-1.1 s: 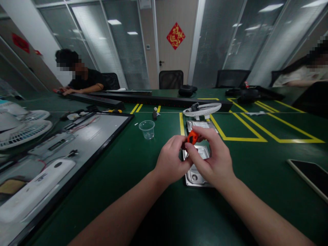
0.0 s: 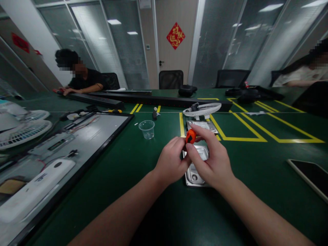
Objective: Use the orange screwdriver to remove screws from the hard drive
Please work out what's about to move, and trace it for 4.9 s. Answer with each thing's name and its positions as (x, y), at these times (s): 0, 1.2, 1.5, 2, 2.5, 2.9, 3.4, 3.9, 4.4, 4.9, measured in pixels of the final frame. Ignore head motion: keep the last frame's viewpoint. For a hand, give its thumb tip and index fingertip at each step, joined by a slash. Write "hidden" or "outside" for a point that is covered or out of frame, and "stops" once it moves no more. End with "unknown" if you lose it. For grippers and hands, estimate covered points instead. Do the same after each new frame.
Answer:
left hand: (192, 150)/(190, 149) (190, 151)/(192, 147) (192, 150)/(192, 147) (192, 149)/(191, 149) (190, 150)/(191, 143) (189, 149)/(190, 144) (191, 151)/(190, 143) (192, 149)/(192, 145) (192, 149)/(191, 149) (189, 150)/(192, 144)

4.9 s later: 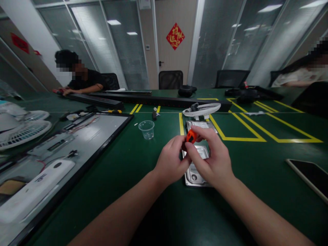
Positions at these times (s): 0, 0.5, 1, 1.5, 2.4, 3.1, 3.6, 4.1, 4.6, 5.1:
left hand: (189, 150)/(191, 144) (190, 149)/(190, 145) (190, 149)/(190, 143) (190, 149)/(191, 143) (190, 151)/(190, 142) (190, 152)/(190, 143) (191, 149)/(191, 148) (190, 153)/(190, 151) stops

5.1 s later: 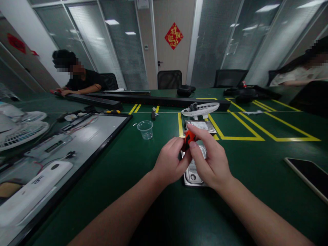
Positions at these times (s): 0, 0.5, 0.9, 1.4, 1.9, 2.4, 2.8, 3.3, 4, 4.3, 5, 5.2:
left hand: (191, 149)/(189, 152) (189, 150)/(189, 149) (189, 149)/(187, 146) (190, 148)/(188, 149) (189, 149)/(189, 147) (188, 151)/(187, 146) (188, 150)/(189, 147) (188, 150)/(186, 149) (187, 150)/(187, 146) (190, 149)/(188, 149) (189, 148)/(188, 148) (189, 150)/(187, 145)

